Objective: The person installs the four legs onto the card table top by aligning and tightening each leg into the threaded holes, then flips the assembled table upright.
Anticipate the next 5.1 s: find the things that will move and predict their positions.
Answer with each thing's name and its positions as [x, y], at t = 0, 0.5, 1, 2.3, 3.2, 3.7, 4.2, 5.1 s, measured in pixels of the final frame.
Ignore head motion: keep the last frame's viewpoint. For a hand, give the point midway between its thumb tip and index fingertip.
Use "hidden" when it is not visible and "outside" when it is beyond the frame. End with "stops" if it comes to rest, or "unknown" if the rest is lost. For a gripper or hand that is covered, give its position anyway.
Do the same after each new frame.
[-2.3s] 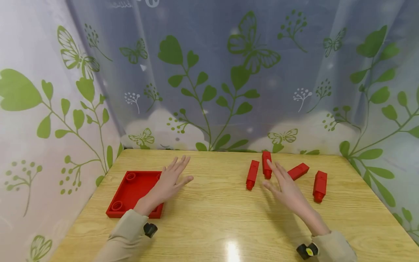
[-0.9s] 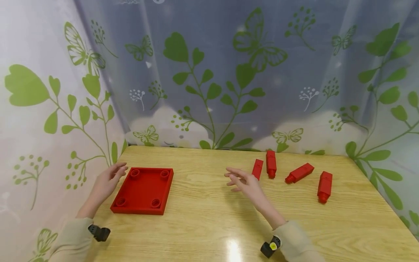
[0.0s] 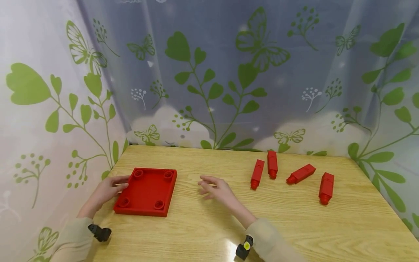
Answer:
red square table top: [147, 191] [154, 194] [163, 196] [176, 197] [189, 196] [196, 196] [206, 197] [224, 200]
left hand: [135, 179] [141, 182] [148, 184] [160, 185] [172, 184] [178, 183] [187, 184] [204, 185]
right hand: [202, 177] [191, 184] [189, 186] [201, 189] [213, 188] [220, 188] [229, 190] [246, 193]

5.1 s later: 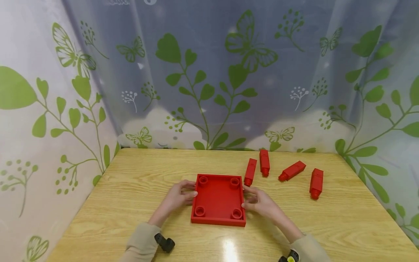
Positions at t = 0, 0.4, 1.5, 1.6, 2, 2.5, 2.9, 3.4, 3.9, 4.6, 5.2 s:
red square table top: [219, 199] [225, 200] [233, 203] [233, 203] [233, 203] [233, 202] stops
left hand: [198, 186] [203, 187] [211, 191] stops
right hand: [240, 192] [245, 193] [253, 194] [253, 194] [253, 194] [253, 193] [251, 191] [254, 165] [249, 160] [247, 163] [251, 157]

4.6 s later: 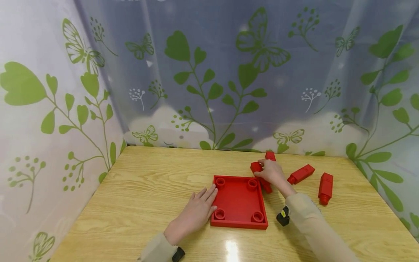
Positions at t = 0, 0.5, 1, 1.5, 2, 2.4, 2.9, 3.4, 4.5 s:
red table leg: [261, 177] [264, 172] [265, 166] [254, 166] [235, 164] [224, 167] [222, 169] [221, 171] [221, 172]
right hand: [254, 165] [258, 159] [262, 155] [254, 156] [237, 154] [228, 158] [225, 161] [223, 163] [218, 167]

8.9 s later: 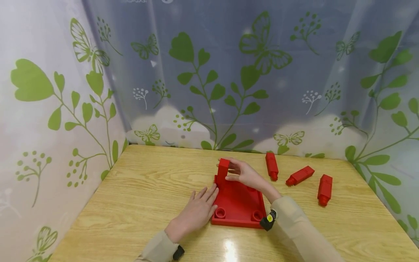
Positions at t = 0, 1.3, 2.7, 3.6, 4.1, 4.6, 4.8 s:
right hand: [223, 166] [223, 166] [221, 167] [237, 166] [260, 156] [266, 153] [266, 154]

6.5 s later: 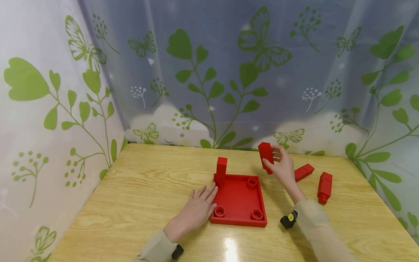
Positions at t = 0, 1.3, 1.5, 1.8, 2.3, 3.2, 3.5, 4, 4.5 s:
red table leg: [266, 157] [257, 168] [256, 169] stops
right hand: [264, 152] [256, 163] [255, 165] [254, 165] [255, 165] [251, 166] [249, 166] [252, 164] [255, 166]

